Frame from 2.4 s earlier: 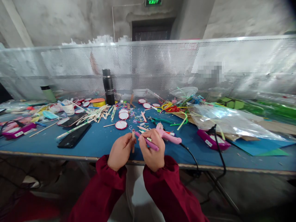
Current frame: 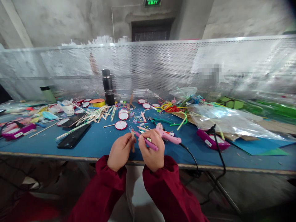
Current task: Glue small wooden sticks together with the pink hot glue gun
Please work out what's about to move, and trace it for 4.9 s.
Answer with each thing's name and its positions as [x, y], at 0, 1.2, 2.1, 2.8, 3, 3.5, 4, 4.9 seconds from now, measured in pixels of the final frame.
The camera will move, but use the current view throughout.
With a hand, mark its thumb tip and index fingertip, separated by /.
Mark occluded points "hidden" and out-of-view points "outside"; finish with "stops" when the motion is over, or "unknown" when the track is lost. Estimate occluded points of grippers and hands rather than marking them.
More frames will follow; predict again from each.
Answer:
left hand: [135, 136]/[134, 145] [136, 137]/[134, 146] [135, 137]/[134, 145] [135, 137]/[134, 145] [135, 137]/[134, 145] [134, 133]/[135, 144] [136, 136]/[137, 139] [136, 137]/[137, 142]
right hand: [143, 135]/[142, 140] [142, 136]/[141, 140] [142, 135]/[142, 139] [143, 134]/[143, 137] [142, 135]/[141, 139] [144, 136]/[141, 133] [143, 135]/[143, 137] [143, 135]/[143, 137]

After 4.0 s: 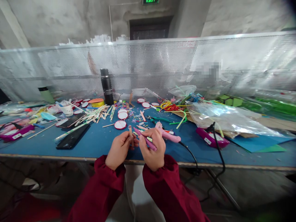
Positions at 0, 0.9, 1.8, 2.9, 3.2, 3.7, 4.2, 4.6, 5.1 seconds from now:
right hand: [142, 135]/[142, 137] [142, 134]/[142, 137] [142, 134]/[141, 138] [143, 135]/[142, 137] [143, 134]/[142, 137] [143, 135]/[142, 138] [144, 135]/[143, 137] [144, 134]/[140, 132] [145, 133]/[142, 128]

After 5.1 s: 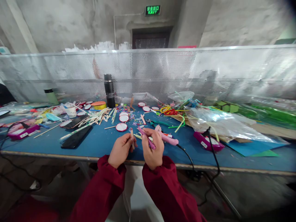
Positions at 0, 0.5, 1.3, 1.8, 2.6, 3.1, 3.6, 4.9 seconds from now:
right hand: [145, 136]/[142, 131] [144, 137]/[140, 136] [143, 136]/[140, 136] [144, 137]/[143, 137] [142, 136]/[141, 141] stops

